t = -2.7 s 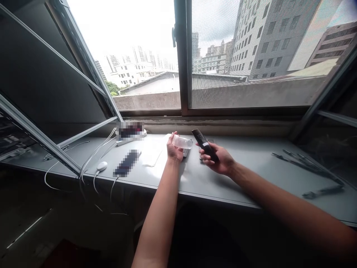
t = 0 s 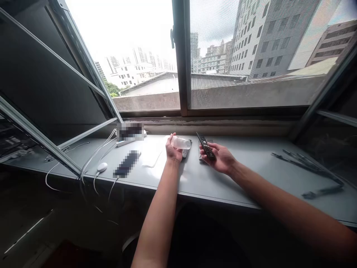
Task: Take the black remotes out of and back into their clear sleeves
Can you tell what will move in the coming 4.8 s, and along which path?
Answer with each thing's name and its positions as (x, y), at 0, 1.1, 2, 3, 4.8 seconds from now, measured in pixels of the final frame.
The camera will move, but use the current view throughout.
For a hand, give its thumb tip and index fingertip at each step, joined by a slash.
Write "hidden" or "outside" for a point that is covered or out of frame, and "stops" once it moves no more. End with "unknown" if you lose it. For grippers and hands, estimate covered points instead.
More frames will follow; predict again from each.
black remote: (206, 147) (202, 145) (196, 151) (195, 150) (192, 143)
clear plastic sleeve: (181, 143) (179, 139) (173, 140) (174, 138) (186, 129)
left hand: (172, 134)/(174, 134) (171, 134)/(171, 133) (171, 133)/(169, 130) (179, 132)/(176, 130) (195, 136)/(195, 139)
right hand: (206, 143)/(203, 143) (200, 144)/(198, 146) (196, 152)/(195, 149) (196, 150)/(196, 147) (192, 155)/(193, 149)

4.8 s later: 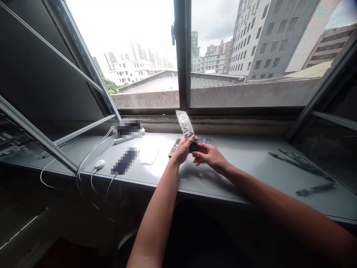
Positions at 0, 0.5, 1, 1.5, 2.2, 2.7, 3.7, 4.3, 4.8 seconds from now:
black remote: (191, 141) (187, 144) (185, 148) (185, 140) (192, 136) (185, 144) (182, 144) (184, 146) (187, 141)
clear plastic sleeve: (186, 127) (179, 129) (172, 131) (181, 129) (190, 130) (183, 141) (182, 144) (185, 147) (188, 142)
left hand: (194, 135)/(194, 137) (182, 130)/(191, 133) (177, 130)/(179, 130) (189, 133)/(189, 132) (200, 140)/(202, 141) (185, 132)/(185, 130) (179, 130)/(179, 129) (176, 130)/(178, 128) (187, 134)/(188, 130)
right hand: (191, 153)/(192, 147) (191, 153)/(192, 155) (188, 158)/(191, 159) (189, 153)/(191, 153) (193, 154)/(195, 148) (190, 162)/(198, 163) (191, 158)/(199, 166) unknown

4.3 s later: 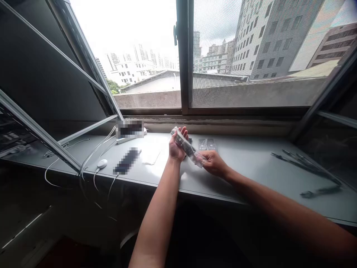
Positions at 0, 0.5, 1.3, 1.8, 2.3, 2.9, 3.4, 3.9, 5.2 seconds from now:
black remote: (186, 146) (189, 141) (187, 138) (187, 145) (190, 146) (199, 146) (194, 143) (192, 140) (196, 147)
clear plastic sleeve: (187, 147) (190, 142) (189, 141) (187, 145) (190, 146) (199, 146) (194, 143) (192, 138) (196, 146)
left hand: (177, 130)/(180, 128) (189, 134)/(190, 131) (190, 134)/(190, 127) (182, 133)/(184, 130) (190, 135)/(196, 133) (200, 138)/(207, 143) (195, 133)/(200, 140) unknown

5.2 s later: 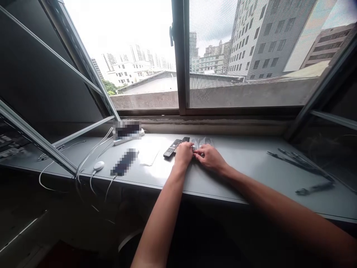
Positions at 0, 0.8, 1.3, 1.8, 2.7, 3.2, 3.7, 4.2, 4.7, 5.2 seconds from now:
clear plastic sleeve: (150, 152) (150, 152) (150, 152) (150, 152) (150, 152) (150, 154) (154, 151) (191, 130) (178, 135) (183, 140)
black remote: (172, 148) (171, 149) (169, 152) (178, 143) (178, 148) (178, 148) (178, 148) hidden hidden hidden
left hand: (189, 147)/(195, 144) (186, 147)/(188, 144) (186, 143)/(185, 143) (185, 140)/(184, 144) (167, 143)/(167, 143) (166, 145)/(166, 145) (165, 140)/(166, 140) (188, 126)/(186, 122) (176, 133)/(173, 126) (185, 131)/(190, 129)
right hand: (195, 154)/(192, 154) (195, 155)/(193, 154) (195, 154)/(193, 154) (195, 154)/(194, 154) (195, 155)/(193, 156) (195, 155)/(193, 156) (194, 155)/(193, 156) (195, 147)/(201, 132) (195, 148)/(196, 147) (200, 145)/(196, 145)

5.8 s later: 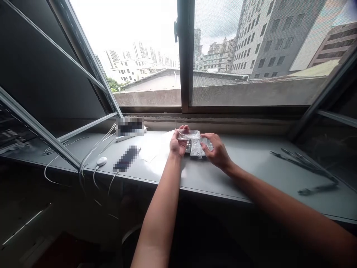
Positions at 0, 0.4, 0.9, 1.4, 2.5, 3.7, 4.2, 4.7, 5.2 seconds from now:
clear plastic sleeve: (189, 136) (189, 136) (189, 135) (187, 136) (188, 137) (190, 137) (188, 137) (185, 138) (182, 139)
left hand: (177, 129)/(183, 127) (178, 130)/(184, 126) (181, 131)/(186, 128) (179, 131)/(184, 127) (189, 132)/(189, 128) (189, 131)/(188, 127) (178, 129)/(181, 126) (174, 129)/(181, 125) (168, 131)/(173, 129)
right hand: (202, 143)/(199, 136) (200, 145)/(196, 140) (197, 148)/(193, 141) (197, 149)/(191, 141) (199, 148)/(194, 139) (198, 148)/(195, 141) (197, 150)/(193, 141) (196, 153)/(191, 141) (194, 157)/(188, 143)

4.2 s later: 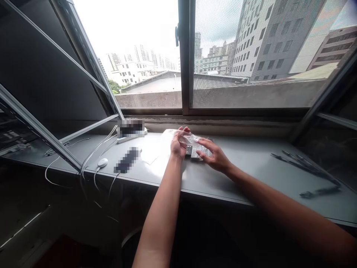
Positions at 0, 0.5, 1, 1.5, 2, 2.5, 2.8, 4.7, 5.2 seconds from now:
clear plastic sleeve: (189, 139) (186, 140) (183, 141) (181, 141) (186, 144) (184, 140) (184, 140) (178, 141) (177, 141)
left hand: (179, 131)/(182, 128) (175, 131)/(182, 127) (169, 133)/(174, 131) (168, 134)/(170, 133) (173, 133)/(174, 131) (184, 134)/(182, 131) (185, 134)/(184, 132) (169, 135)/(171, 134) (168, 135)/(169, 135)
right hand: (197, 152)/(194, 143) (196, 155)/(191, 143) (194, 159)/(189, 145) (195, 159)/(189, 145) (194, 163)/(188, 150) (193, 162)/(187, 149) (193, 161)/(187, 147) (189, 173)/(179, 169) (201, 150)/(194, 148)

